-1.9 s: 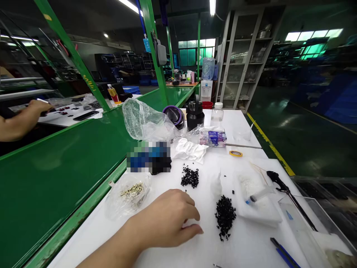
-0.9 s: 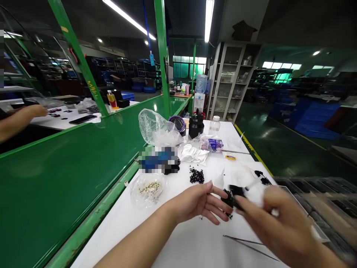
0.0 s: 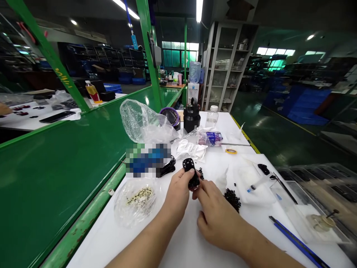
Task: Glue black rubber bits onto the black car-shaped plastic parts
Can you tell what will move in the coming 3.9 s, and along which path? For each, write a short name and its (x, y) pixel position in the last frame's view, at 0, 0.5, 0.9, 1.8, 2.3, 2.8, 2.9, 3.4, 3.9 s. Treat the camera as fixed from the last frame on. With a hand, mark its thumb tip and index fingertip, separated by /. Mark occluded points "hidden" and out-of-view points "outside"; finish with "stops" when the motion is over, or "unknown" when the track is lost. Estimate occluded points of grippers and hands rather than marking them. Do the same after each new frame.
black car-shaped plastic part: (191, 173) (192, 174) (205, 185) (208, 194) (207, 198) (209, 198) (210, 200) (216, 213) (219, 222)
translucent white glue bottle: (223, 181) (223, 181) (223, 181) (223, 181) (223, 181) (223, 181) (223, 181) (266, 175) (295, 218)
left hand: (194, 169)/(199, 176) (193, 168)/(200, 177) (213, 185)/(211, 189) (213, 190)/(211, 196) (215, 190)/(211, 197) (218, 195)/(214, 199) (219, 197)/(215, 202) (227, 218)/(221, 218) (226, 220)/(224, 226)
right hand: (206, 213)/(194, 203) (213, 210)/(214, 216) (219, 191)/(222, 196) (221, 186)/(216, 190) (240, 176)/(237, 167) (237, 181)/(233, 174) (228, 182)/(225, 171) (263, 172)/(254, 160) (293, 235)/(257, 205)

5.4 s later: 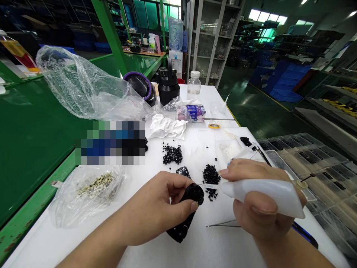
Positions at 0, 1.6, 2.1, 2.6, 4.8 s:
left hand: (198, 204)/(196, 213) (199, 203)/(197, 210) (197, 200)/(196, 205) (189, 215)/(190, 208) unknown

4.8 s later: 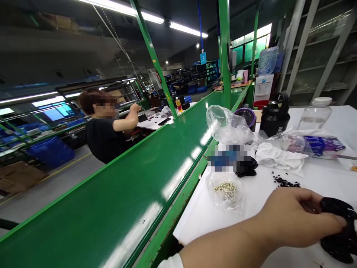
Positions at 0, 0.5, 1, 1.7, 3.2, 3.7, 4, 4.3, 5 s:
black car-shaped plastic part: hidden (335, 222) (336, 223) (337, 212) (342, 226) (342, 230) (341, 230) (348, 227) (343, 221)

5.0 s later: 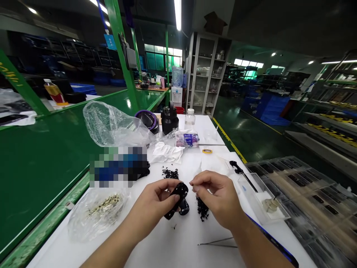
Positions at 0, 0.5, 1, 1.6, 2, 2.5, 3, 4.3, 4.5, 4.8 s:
black car-shaped plastic part: (177, 199) (178, 194) (176, 193) (175, 193) (172, 187) (170, 181) (169, 185) (174, 198) (175, 196) (173, 193)
tiny black rubber bit: (191, 185) (192, 184) (193, 183) (193, 180) (190, 182) (188, 184) (190, 183) (200, 188) (196, 188) (187, 186)
left hand: (183, 195)/(183, 188) (181, 193)/(180, 182) (180, 192)/(179, 183) (180, 191)/(179, 182) (175, 185)/(172, 177) (171, 180)/(166, 175) (172, 182)/(169, 178) (177, 201)/(180, 186) (177, 200)/(179, 187) (178, 192)/(178, 185)
right hand: (196, 185)/(193, 187) (193, 186)/(193, 179) (195, 186)/(193, 183) (196, 180)/(192, 180) (194, 182)/(190, 182) (192, 185)/(188, 186) (195, 183)/(190, 183) (202, 186)/(202, 187) unknown

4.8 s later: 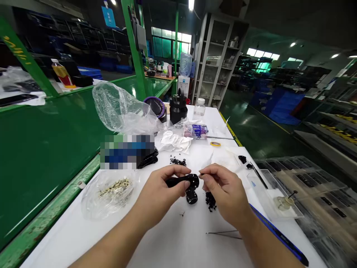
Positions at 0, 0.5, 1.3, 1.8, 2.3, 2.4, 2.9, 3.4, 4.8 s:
black car-shaped plastic part: (184, 182) (184, 182) (184, 182) (183, 180) (180, 174) (178, 172) (202, 171) (218, 161) (199, 173)
left hand: (190, 181)/(189, 173) (191, 182)/(189, 174) (191, 181)/(191, 175) (191, 178)/(186, 169) (188, 172)/(183, 167) (185, 170)/(181, 166) (193, 173)/(190, 161) (181, 174)/(183, 177) (185, 168)/(186, 168)
right hand: (204, 174)/(199, 175) (205, 176)/(199, 176) (202, 178)/(196, 178) (203, 178)/(201, 176) (203, 179)/(200, 179) (203, 181)/(199, 181) (200, 178)/(199, 176) (215, 166)/(214, 166) (205, 176)/(203, 181)

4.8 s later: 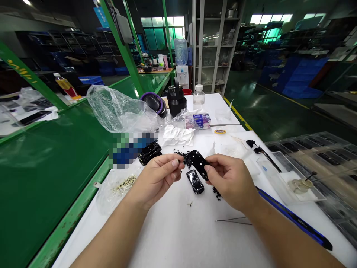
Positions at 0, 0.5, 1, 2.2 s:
black car-shaped plastic part: (199, 165) (200, 166) (201, 168) (201, 178)
left hand: (182, 161)/(184, 161) (182, 157)/(185, 163) (187, 161)/(190, 168) (191, 178)/(192, 166)
right hand: (206, 167)/(204, 172) (208, 168)/(204, 172) (210, 168)/(201, 168) (203, 181)/(204, 169)

